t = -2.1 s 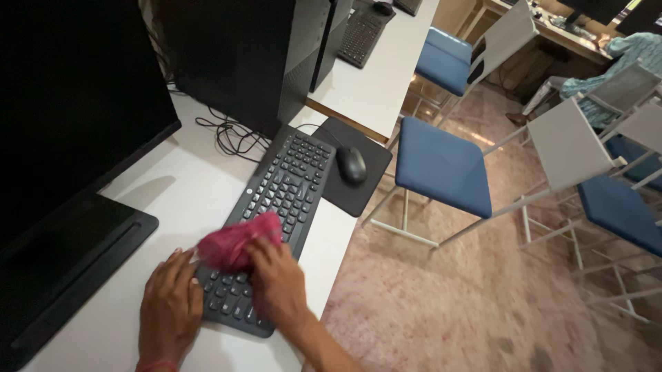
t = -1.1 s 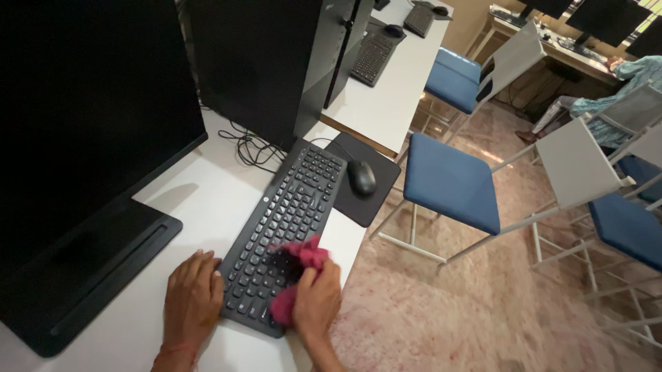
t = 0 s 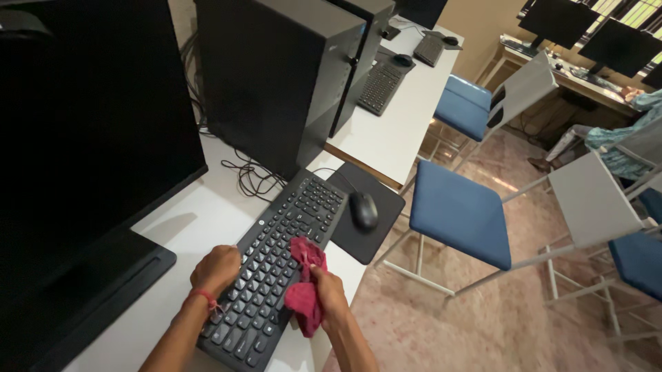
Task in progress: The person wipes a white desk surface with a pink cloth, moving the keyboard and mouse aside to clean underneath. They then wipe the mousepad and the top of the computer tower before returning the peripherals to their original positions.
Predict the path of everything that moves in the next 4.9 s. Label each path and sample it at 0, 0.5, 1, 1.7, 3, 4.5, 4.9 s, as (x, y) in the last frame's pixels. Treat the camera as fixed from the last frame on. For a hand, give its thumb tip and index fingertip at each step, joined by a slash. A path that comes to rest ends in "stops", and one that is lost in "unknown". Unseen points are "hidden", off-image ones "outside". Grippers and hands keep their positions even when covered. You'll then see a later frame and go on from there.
pink cloth: (306, 284) (294, 300) outside (253, 362) (185, 364) outside outside
black keyboard: (274, 262) (254, 270) (223, 283) (165, 319) (132, 327) (91, 369) (91, 369)
left hand: (233, 248)/(232, 256) (207, 255)/(208, 262) (168, 263)/(178, 275) (108, 304)/(116, 303) (64, 307)/(81, 301) outside outside/(177, 369)
right hand: (314, 267)/(304, 273) (308, 283)/(310, 280) outside/(210, 371) outside/(262, 363) outside/(169, 370) outside outside

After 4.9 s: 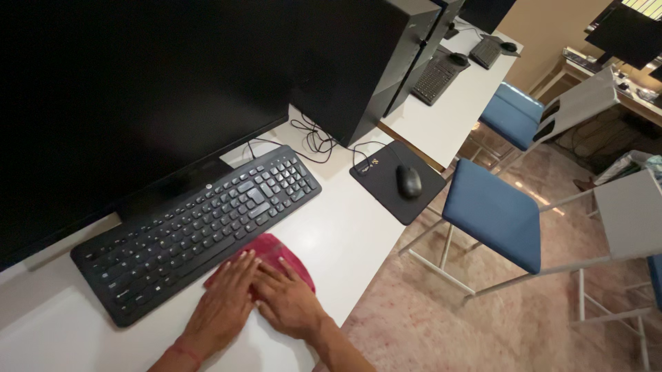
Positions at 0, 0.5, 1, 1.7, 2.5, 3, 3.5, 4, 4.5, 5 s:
pink cloth: (263, 267) (290, 285) (215, 343) (238, 316) (228, 357) (213, 353) (185, 371) (187, 371) (229, 304) (245, 267)
left hand: (252, 295)/(254, 255) (268, 317)/(281, 278) outside/(203, 338) (225, 352)/(226, 306) outside/(216, 355) outside/(200, 352) outside outside (223, 346)/(219, 302) (247, 305)/(235, 267)
right hand: (257, 306)/(250, 275) (277, 329)/(275, 292) outside/(195, 367) (237, 363)/(232, 326) outside/(225, 365) outside/(209, 361) outside outside (232, 351)/(227, 309) (256, 304)/(243, 269)

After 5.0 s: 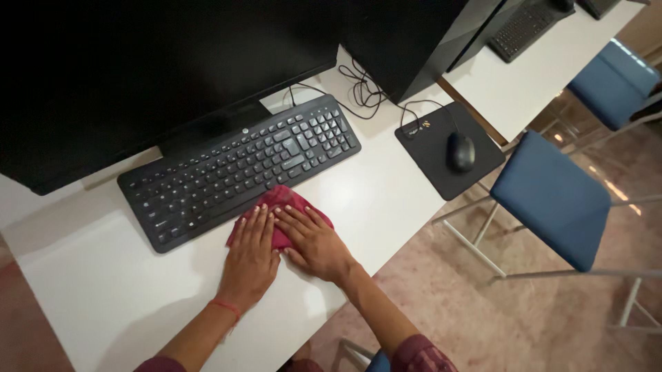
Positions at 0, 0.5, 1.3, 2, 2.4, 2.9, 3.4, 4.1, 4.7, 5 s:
pink cloth: (279, 215) (320, 200) (297, 204) (355, 184) (331, 221) (320, 204) (367, 182) (350, 213) (327, 201) (327, 208)
left hand: (277, 251)/(269, 213) (315, 232)/(312, 196) (296, 236)/(286, 204) (350, 213)/(345, 184) (319, 255)/(320, 222) (316, 239)/(307, 208) (341, 207)/(353, 181) (319, 241)/(337, 213) (297, 227)/(310, 202) (296, 232)/(312, 208)
right hand: (285, 252)/(277, 216) (324, 234)/(319, 201) (303, 236)/(293, 203) (357, 213)/(354, 183) (327, 257)/(328, 220) (322, 237)/(313, 205) (364, 210)/(362, 182) (342, 247)/(344, 215) (319, 233)/(321, 201) (317, 240)/(323, 208)

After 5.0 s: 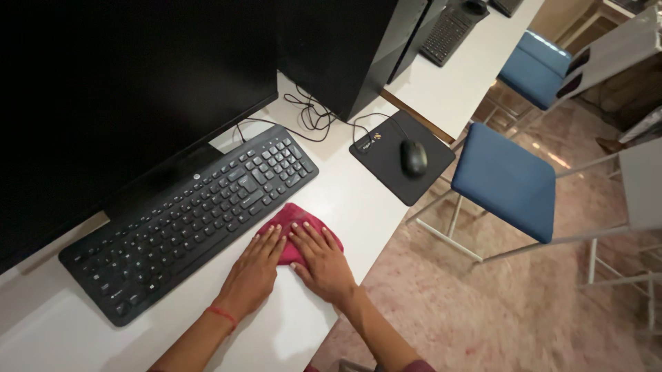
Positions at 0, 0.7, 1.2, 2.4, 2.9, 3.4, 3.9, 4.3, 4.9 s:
pink cloth: (296, 231) (254, 253) (277, 236) (327, 187) (326, 188) (322, 185) (339, 183) (335, 167) (333, 160)
left hand: (269, 263)/(281, 235) (237, 295)/(235, 261) (286, 272)/(267, 242) (329, 218)/(318, 189) (324, 216)/(316, 191) (320, 220)/(310, 191) (321, 214)/(316, 186) (311, 192)/(312, 161) (305, 177)/(308, 163)
right hand: (292, 266)/(292, 233) (254, 289)/(247, 255) (289, 268)/(276, 237) (330, 212)/(324, 186) (326, 210)/(327, 184) (321, 206)/(317, 182) (330, 200)/(345, 178) (328, 189)/(333, 166) (330, 179)/(329, 155)

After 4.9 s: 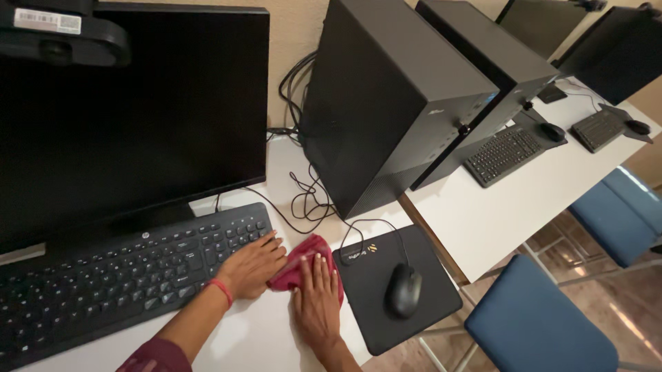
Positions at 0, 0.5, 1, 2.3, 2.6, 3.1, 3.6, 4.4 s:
pink cloth: (308, 267) (307, 268) (267, 243) (269, 231) (277, 247) (278, 241) (316, 250) (300, 249)
left hand: (268, 277)/(278, 260) (263, 279)/(276, 263) (231, 285)/(238, 273) (230, 302)/(235, 288) (233, 306)/(240, 289) (259, 258)/(271, 237) (282, 231)/(288, 211) (275, 227)/(281, 221)
right hand: (296, 288)/(306, 259) (286, 289)/(291, 261) (249, 272)/(241, 243) (256, 249)/(264, 223) (263, 269)/(271, 242) (258, 270)/(258, 244) (298, 273)/(306, 247) (279, 271)/(285, 245)

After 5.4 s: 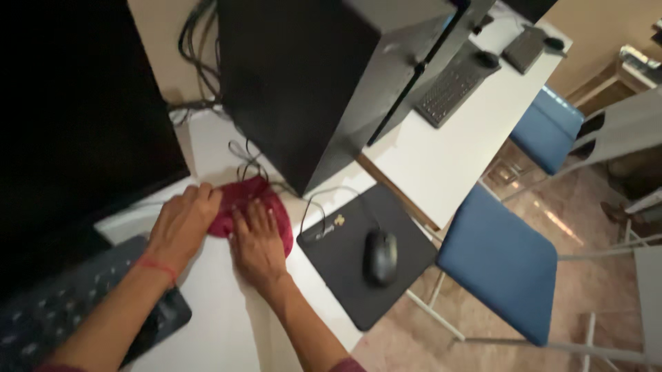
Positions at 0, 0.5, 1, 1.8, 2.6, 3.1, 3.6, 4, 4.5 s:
pink cloth: (248, 211) (228, 231) (221, 183) (248, 213) (262, 247) (270, 257) (265, 279) (265, 286) (269, 276)
left hand: (198, 212)/(211, 201) (202, 208)/(208, 195) (199, 204)/(210, 193) (200, 212)/(207, 206) (245, 280)/(263, 247) (260, 299)/(270, 260) (252, 328)/(260, 282) (256, 340)/(261, 295) (264, 322)/(266, 279)
right hand: (229, 234)/(236, 206) (202, 265)/(204, 233) (210, 212)/(206, 186) (234, 234)/(255, 205) (255, 280)/(266, 244) (266, 295)/(277, 259) (257, 320)/(268, 281) (260, 333)/(266, 289) (267, 315)/(271, 275)

